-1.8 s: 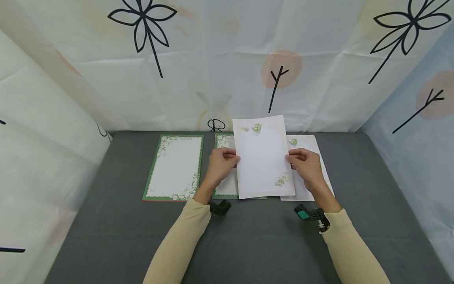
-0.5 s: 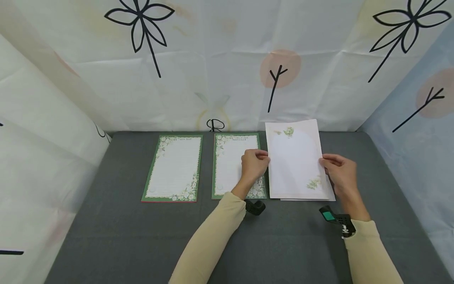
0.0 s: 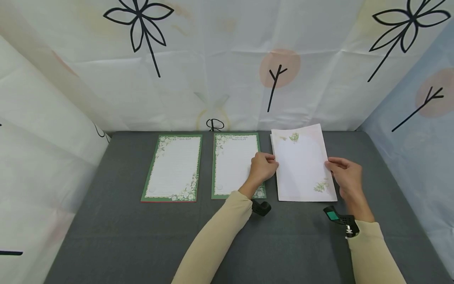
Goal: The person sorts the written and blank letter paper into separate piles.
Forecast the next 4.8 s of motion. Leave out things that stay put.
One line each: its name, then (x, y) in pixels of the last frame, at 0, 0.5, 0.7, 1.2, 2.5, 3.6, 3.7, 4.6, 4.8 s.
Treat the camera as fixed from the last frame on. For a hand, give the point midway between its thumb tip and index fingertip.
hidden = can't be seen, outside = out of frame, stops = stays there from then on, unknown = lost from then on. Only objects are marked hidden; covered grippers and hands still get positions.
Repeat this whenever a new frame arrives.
left hand: (276, 161) (278, 168) (277, 169) (277, 169) (278, 168) (253, 157) (250, 157) (217, 154) (214, 156)
right hand: (328, 161) (327, 162) (327, 162) (324, 165) (325, 166) (299, 159) (295, 159) (266, 161) (264, 161)

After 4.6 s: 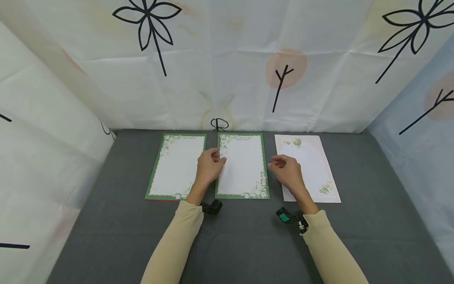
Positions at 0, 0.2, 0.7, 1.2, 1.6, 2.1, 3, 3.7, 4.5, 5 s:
green-bordered letter paper: (242, 165) (242, 165) (242, 165) (242, 165) (242, 165) (242, 164) (231, 160) (210, 157) (191, 161) (185, 164)
left hand: (221, 154) (218, 155) (217, 158) (219, 158) (220, 158) (220, 157) (207, 154) (186, 152) (167, 155) (162, 157)
right hand: (271, 161) (268, 161) (264, 161) (262, 162) (262, 161) (262, 159) (254, 157) (232, 154) (212, 156) (206, 160)

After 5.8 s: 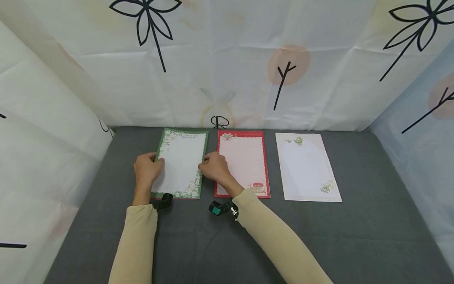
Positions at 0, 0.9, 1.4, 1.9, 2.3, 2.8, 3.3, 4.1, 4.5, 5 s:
left hand: (156, 156) (155, 157) (157, 155) (174, 151) (193, 153) (209, 155) (217, 156) stops
right hand: (201, 165) (200, 163) (201, 159) (213, 156) (226, 154) (242, 155) (259, 156) (264, 158) stops

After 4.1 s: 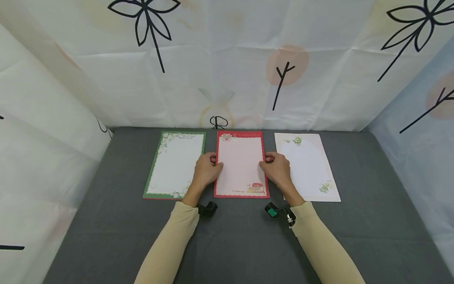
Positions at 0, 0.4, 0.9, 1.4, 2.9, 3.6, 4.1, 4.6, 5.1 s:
red-bordered letter paper: (241, 164) (241, 164) (242, 164) (241, 162) (280, 158) (295, 160) (303, 162) (306, 163) (307, 165)
left hand: (218, 159) (219, 160) (219, 157) (218, 155) (254, 155) (270, 156) (276, 158) (279, 163) (279, 168)
right hand: (264, 158) (263, 158) (262, 157) (263, 156) (304, 152) (321, 153) (327, 153) (329, 155) (331, 157)

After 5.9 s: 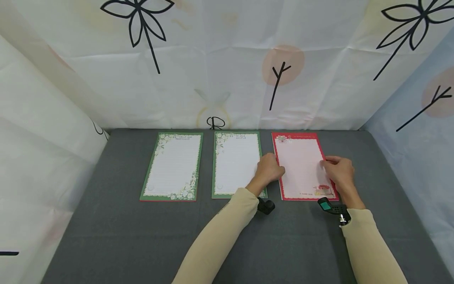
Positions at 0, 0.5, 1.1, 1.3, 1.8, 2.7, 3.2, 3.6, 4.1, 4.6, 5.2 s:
left hand: (277, 169) (277, 163) (268, 154) (264, 153) (254, 153) (227, 155) (216, 158) (216, 160) (217, 161) (217, 158) (214, 156)
right hand: (325, 160) (326, 158) (311, 156) (302, 156) (283, 157) (259, 158) (258, 160) (258, 161) (258, 162) (258, 159) (259, 156)

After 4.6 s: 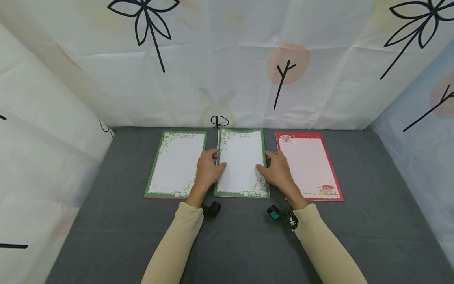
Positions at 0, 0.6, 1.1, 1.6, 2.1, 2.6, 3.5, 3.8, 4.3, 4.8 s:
green-bordered letter paper: (242, 163) (241, 160) (241, 153) (230, 149) (214, 148) (203, 152) (187, 161) (182, 163) stops
left hand: (220, 156) (218, 154) (214, 151) (202, 147) (186, 146) (174, 149) (162, 155) (159, 155) (155, 156) (154, 158)
right hand: (261, 158) (263, 155) (266, 151) (256, 148) (240, 147) (227, 149) (208, 156) (205, 158) (200, 160) (202, 167)

